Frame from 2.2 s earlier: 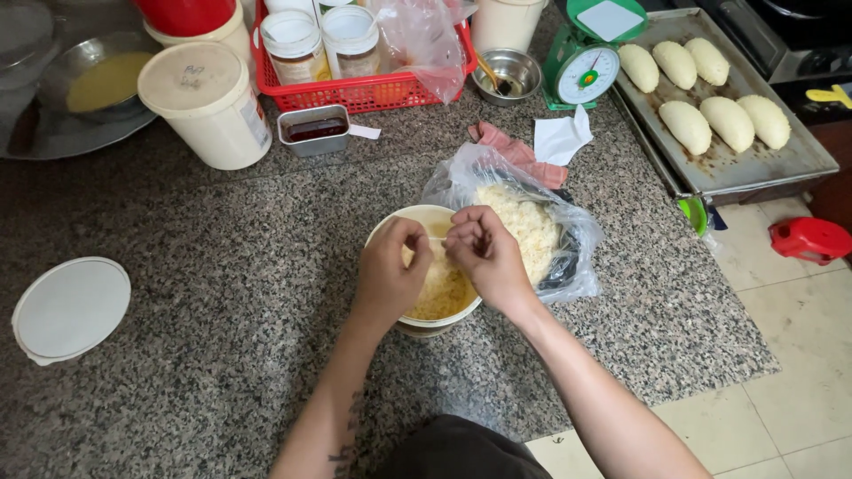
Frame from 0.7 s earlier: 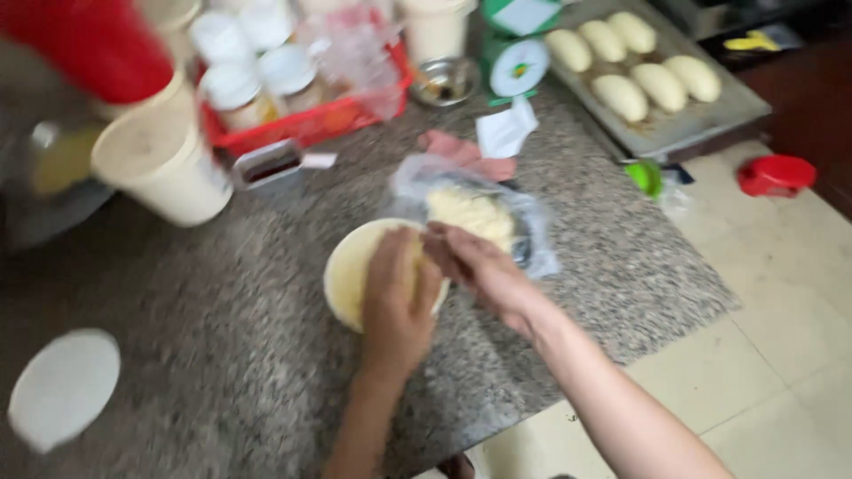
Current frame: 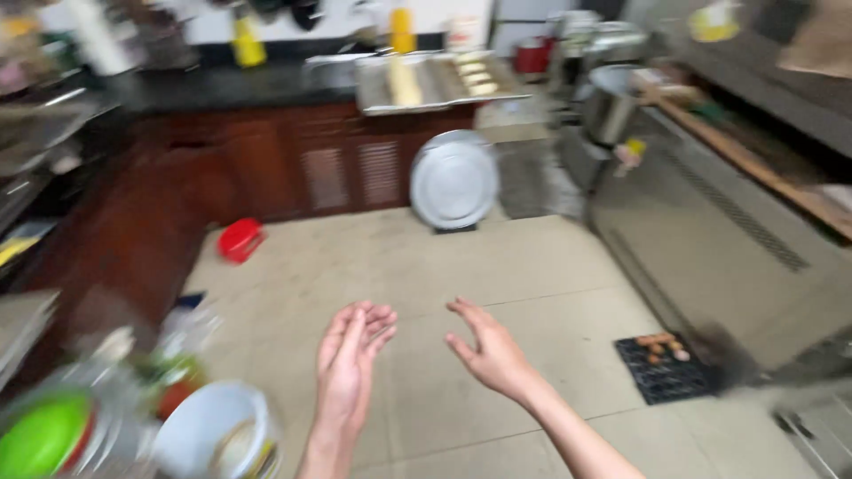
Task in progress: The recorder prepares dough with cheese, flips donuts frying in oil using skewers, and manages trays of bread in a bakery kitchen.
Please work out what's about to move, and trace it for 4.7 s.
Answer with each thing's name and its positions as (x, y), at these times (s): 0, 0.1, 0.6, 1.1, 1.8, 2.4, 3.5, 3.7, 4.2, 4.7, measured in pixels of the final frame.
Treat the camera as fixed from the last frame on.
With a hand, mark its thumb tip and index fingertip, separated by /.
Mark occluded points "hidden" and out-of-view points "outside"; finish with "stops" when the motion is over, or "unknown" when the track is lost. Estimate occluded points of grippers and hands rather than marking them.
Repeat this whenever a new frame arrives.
steel oven door with bar handle: hidden outside outside outside outside outside outside (829, 36) (778, 2) hidden
brown towel: (819, 37) (819, 37) (819, 37) (819, 37) outside outside outside outside (827, 19) hidden
left hand: (356, 318)/(370, 305) (385, 277)/(395, 279) (504, 177)/(498, 201) (670, 119)/(652, 132) (811, 21)/(796, 32) (849, 8)/outside outside outside (634, 82)/(632, 84) (500, 98)/(497, 97)
right hand: (451, 340)/(452, 307) (511, 295)/(510, 285) (800, 213)/(777, 242) outside outside outside outside outside (815, 23)/outside (579, 61)/(580, 58)

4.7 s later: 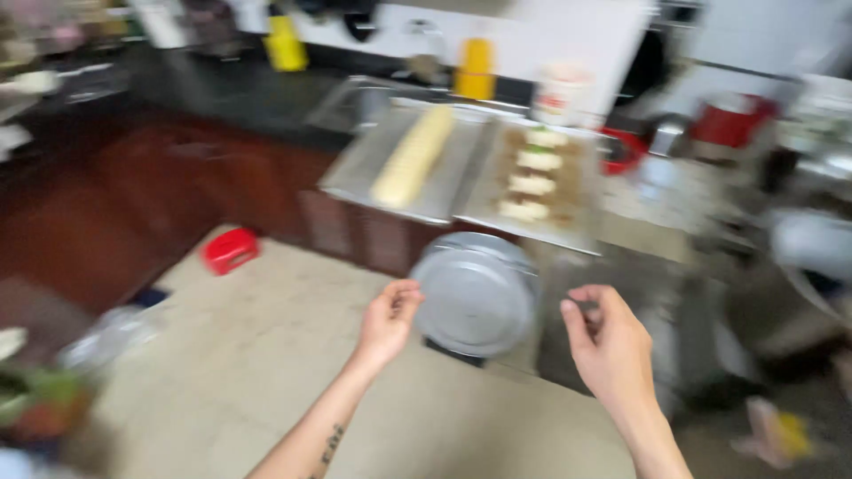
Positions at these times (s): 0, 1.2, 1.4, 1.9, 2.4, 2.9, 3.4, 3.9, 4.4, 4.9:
left hand: (414, 299)/(417, 289) (33, 255)/(33, 257) (9, 230)/(29, 230) outside/(1, 190) outside outside outside outside outside outside
right hand: (570, 311)/(578, 301) (20, 149)/(11, 173) (14, 132)/(9, 147) outside outside outside outside outside outside outside

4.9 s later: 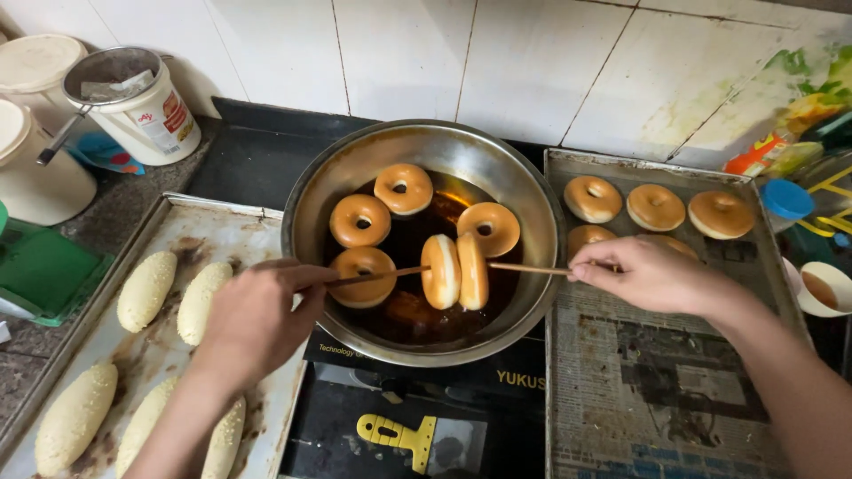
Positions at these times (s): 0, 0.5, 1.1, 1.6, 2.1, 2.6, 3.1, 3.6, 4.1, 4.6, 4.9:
wooden chopstick: (377, 275) (359, 236) (363, 244) (363, 243) (363, 252) (344, 230) (349, 250) (365, 257) (377, 270) (365, 264) (405, 286)
wooden chopstick: (528, 269) (552, 236) (543, 237) (541, 237) (527, 244) (550, 212) (532, 223) (516, 244) (523, 250) (546, 236) (541, 259)
fried ring donut: (441, 271) (433, 220) (433, 232) (434, 230) (431, 237) (430, 204) (425, 224) (422, 237) (429, 251) (434, 225) (440, 250)
fried ring donut: (471, 270) (482, 223) (474, 228) (472, 226) (466, 234) (479, 193) (469, 204) (465, 237) (475, 242) (492, 216) (489, 249)
left hand: (315, 295)/(329, 281) (282, 271)/(298, 248) (285, 271)/(300, 252) (283, 265)/(299, 248) (283, 272)/(303, 255) (252, 267)/(271, 237) (285, 277)/(305, 250) (305, 277)/(316, 257) (313, 295)/(327, 272) (295, 289)/(311, 263) (331, 300)/(347, 282)
right hand: (583, 274)/(574, 278) (608, 255)/(591, 254) (600, 257)/(585, 254) (597, 256)/(580, 249) (582, 265)/(569, 263) (613, 237)/(597, 232) (591, 241)/(577, 245) (557, 257)/(545, 260) (570, 268)/(556, 265) (595, 261)/(580, 256) (579, 272)/(564, 273)

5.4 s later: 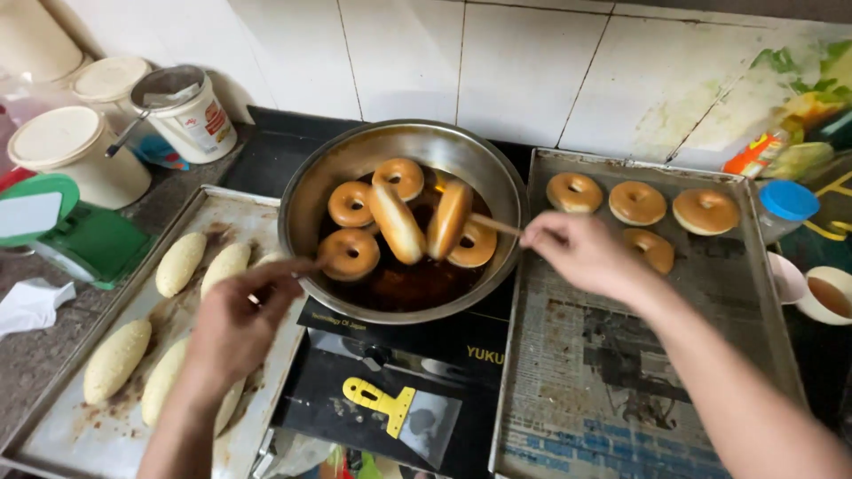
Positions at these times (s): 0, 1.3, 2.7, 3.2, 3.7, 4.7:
wooden chopstick: (339, 251) (544, 322) (553, 271) (372, 230) (329, 244) (396, 247)
wooden chopstick: (495, 225) (761, 346) (743, 273) (532, 243) (504, 235) (492, 253)
fried ring donut: (397, 224) (561, 319) (570, 291) stops
fried ring donut: (449, 220) (718, 318) (701, 275) (711, 247) stops
fried ring donut: (347, 254) (347, 254) (347, 254) (347, 254) (351, 261) (415, 263)
left hand: (295, 294)/(309, 276) (508, 354)/(513, 332) (492, 313)/(504, 274) (310, 250)/(314, 240) (283, 237)/(273, 247) (363, 231)/(365, 237)
right hand: (537, 239)/(527, 241) (800, 389)/(779, 385) (798, 300)/(808, 292) (595, 239)/(582, 236) (554, 230)/(553, 239) (525, 247)/(533, 264)

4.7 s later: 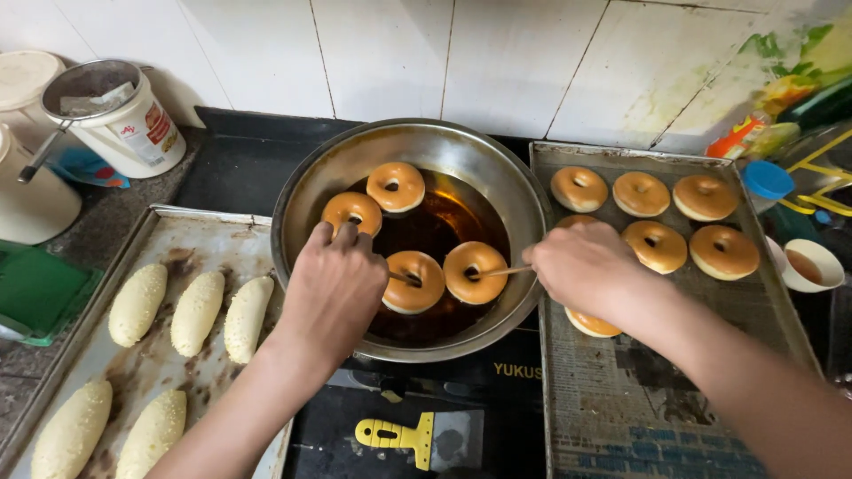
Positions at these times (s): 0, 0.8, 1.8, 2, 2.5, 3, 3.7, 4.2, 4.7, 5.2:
wooden chopstick: (402, 278) (354, 249) (334, 227) (334, 226) (333, 225) (329, 211) (352, 241) (345, 227) (333, 215) (363, 246)
wooden chopstick: (503, 271) (514, 241) (519, 223) (520, 223) (520, 222) (527, 199) (506, 223) (516, 206) (531, 197) (536, 222)
fried ring donut: (411, 281) (417, 239) (405, 216) (406, 215) (406, 216) (413, 195) (413, 233) (416, 211) (412, 189) (436, 226)
fried ring donut: (475, 271) (456, 233) (460, 213) (461, 214) (460, 215) (463, 179) (456, 209) (464, 192) (472, 178) (483, 210)
left hand: (363, 264)/(364, 270) (297, 268)/(309, 254) (266, 255)/(280, 237) (266, 253)/(282, 232) (266, 252)/(280, 231) (256, 249)/(277, 219) (290, 271)/(306, 254) (283, 263)/(300, 240) (267, 257)/(286, 232) (302, 287)/(318, 263)
right hand: (541, 266)/(548, 281) (565, 253)/(552, 249) (575, 240)/(561, 232) (576, 240)/(561, 232) (574, 239)/(560, 234) (581, 222)/(565, 214) (554, 241)/(540, 234) (571, 227)/(552, 220) (586, 223)/(570, 215) (589, 247)/(569, 240)

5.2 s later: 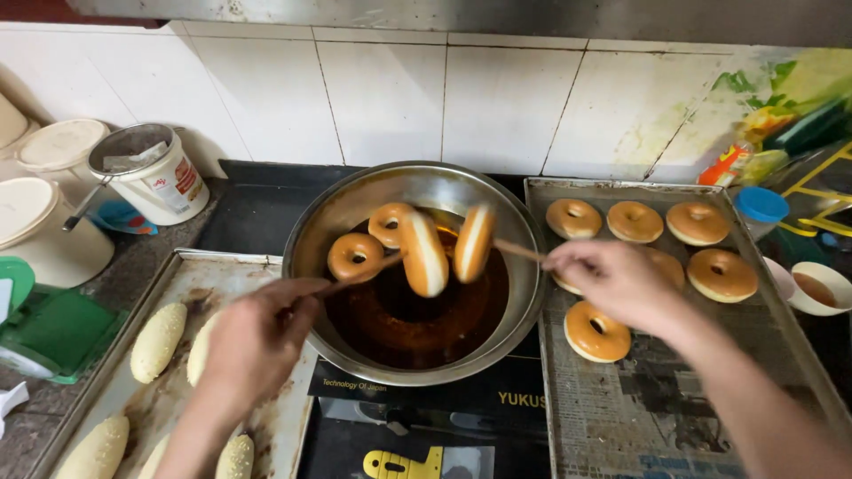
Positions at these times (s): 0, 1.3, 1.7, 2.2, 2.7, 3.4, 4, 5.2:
wooden chopstick: (362, 274) (412, 345) (558, 411) (669, 429) (687, 390) (696, 377) (400, 302) (376, 293)
wooden chopstick: (519, 250) (544, 303) (694, 362) outside (841, 423) (832, 390) (618, 274) (483, 271)
fried ring donut: (423, 253) (471, 325) (638, 388) (721, 433) (724, 400) (720, 370) stops
fried ring donut: (473, 242) (497, 292) (640, 333) (793, 440) (782, 404) (773, 382) (797, 373) (797, 373)
fried ring donut: (355, 258) (355, 258) (355, 258) (355, 258) (355, 258) (355, 258) (355, 258) (395, 283)
fried ring donut: (391, 224) (391, 224) (391, 224) (391, 224) (391, 224) (391, 224) (391, 224) (451, 273)
left hand: (309, 310)/(323, 289) (371, 398)/(376, 372) outside/(525, 440) (614, 473)/(637, 433) (638, 406)/(637, 408) (635, 406)/(634, 394) (346, 339)/(335, 342) (330, 307)/(338, 313)
right hand: (567, 270)/(550, 265) (584, 320)/(569, 312) (759, 406)/(738, 396) outside outside outside (697, 297)/(678, 280) (519, 269)/(533, 277)

